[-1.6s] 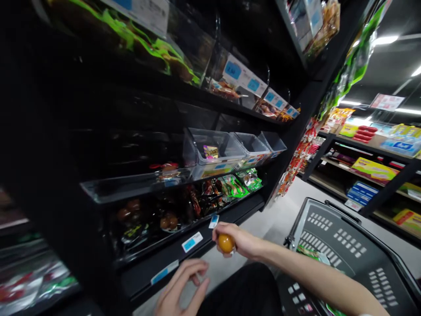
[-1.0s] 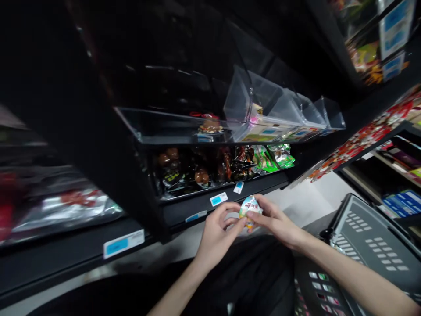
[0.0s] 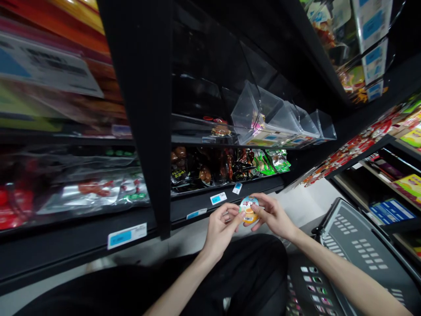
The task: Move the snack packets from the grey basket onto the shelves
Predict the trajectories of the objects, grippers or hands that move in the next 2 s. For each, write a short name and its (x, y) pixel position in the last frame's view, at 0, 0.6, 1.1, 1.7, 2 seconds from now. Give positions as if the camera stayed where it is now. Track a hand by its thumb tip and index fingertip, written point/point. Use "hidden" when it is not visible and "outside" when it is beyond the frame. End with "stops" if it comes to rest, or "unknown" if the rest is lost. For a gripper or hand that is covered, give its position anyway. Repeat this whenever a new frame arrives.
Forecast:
left hand: (247, 212)/(241, 211) (243, 210)/(240, 211) (243, 210)/(239, 212) (242, 210)/(239, 212) (249, 224)/(258, 220)

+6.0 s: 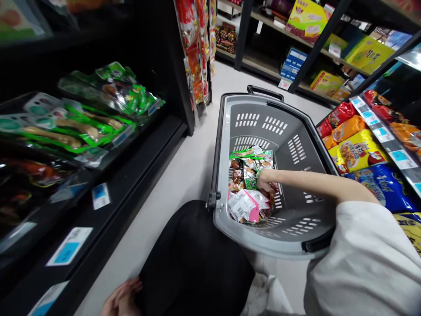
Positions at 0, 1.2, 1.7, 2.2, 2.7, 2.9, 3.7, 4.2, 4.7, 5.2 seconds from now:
clear brown meat snack packet with white ends: hidden hidden hidden hidden (193, 136) (64, 281) outside outside outside outside
left hand: (133, 283)/(127, 285) (130, 283)/(137, 275) (128, 283)/(138, 271) (127, 285)/(140, 270) (124, 289)/(137, 272) outside/(118, 292) outside outside outside outside

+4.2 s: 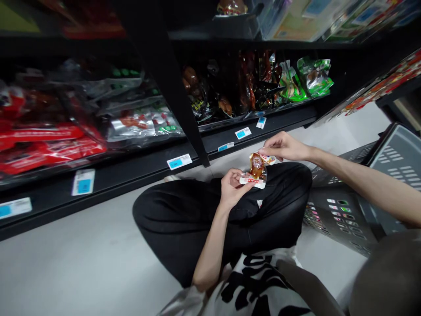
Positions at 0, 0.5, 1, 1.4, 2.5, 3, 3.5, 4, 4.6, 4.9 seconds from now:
left hand: (255, 184)/(243, 177) (256, 184)/(244, 176) (259, 186)/(247, 176) (260, 186)/(248, 176) (259, 186)/(247, 176) (258, 191)/(243, 182) (255, 193)/(240, 184) (255, 193)/(240, 184) (256, 189)/(243, 184) (256, 187)/(244, 181)
right hand: (260, 153)/(266, 159) (260, 155)/(267, 162) (259, 151)/(264, 156) (261, 153)/(270, 158) (259, 151)/(266, 159) (260, 154)/(267, 162) (260, 153)/(266, 162) (259, 154)/(266, 162) (259, 154)/(263, 162) (259, 154)/(255, 156)

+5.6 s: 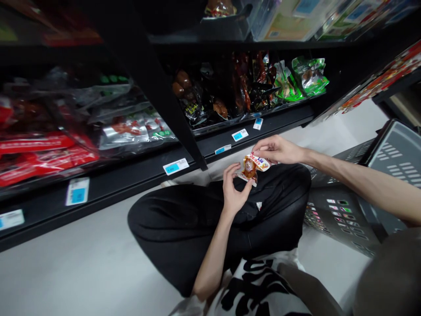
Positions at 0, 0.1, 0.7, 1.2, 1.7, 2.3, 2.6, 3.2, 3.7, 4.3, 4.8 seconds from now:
clear brown meat snack packet with white ends: (251, 169) (251, 170) (248, 173) (254, 180) (259, 183) (258, 182) (258, 183) (257, 182) (257, 185) stops
left hand: (253, 180)/(242, 167) (256, 183)/(246, 168) (248, 179)/(242, 174) (254, 187)/(247, 179) (260, 191)/(254, 183) (259, 190)/(253, 183) (259, 190)/(252, 184) (258, 191)/(253, 183) (256, 195)/(250, 182) (257, 194)/(251, 175) (256, 188)/(252, 180)
right hand: (254, 156)/(253, 158) (254, 157)/(252, 159) (253, 156)/(256, 158) (256, 171)/(255, 166) (255, 176)/(264, 178) (255, 180)/(263, 181) (255, 179)/(262, 181) (255, 176)/(261, 179) (254, 172)/(258, 177) (253, 169)/(252, 173) (252, 175)/(251, 177)

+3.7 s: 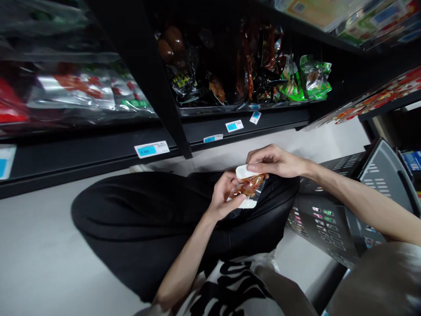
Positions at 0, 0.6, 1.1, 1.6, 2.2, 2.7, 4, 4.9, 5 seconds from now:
clear brown meat snack packet with white ends: (249, 186) (246, 186) (247, 186) (247, 187) (248, 193) (246, 196) (242, 193) (242, 188) (242, 188)
left hand: (246, 197)/(241, 180) (248, 195)/(244, 173) (247, 189)/(245, 179) (247, 183)/(242, 181) (245, 187)/(233, 187) (242, 188)/(230, 189) (236, 180)/(233, 184) (229, 170)/(231, 183) (229, 170)/(230, 183)
right hand: (250, 171)/(252, 176) (248, 168)/(246, 171) (246, 174)/(244, 175) (246, 174)/(244, 175) (246, 179)/(244, 180) (246, 180)/(244, 180) (247, 191)/(235, 170) (241, 189)/(229, 166) (241, 189)/(229, 167)

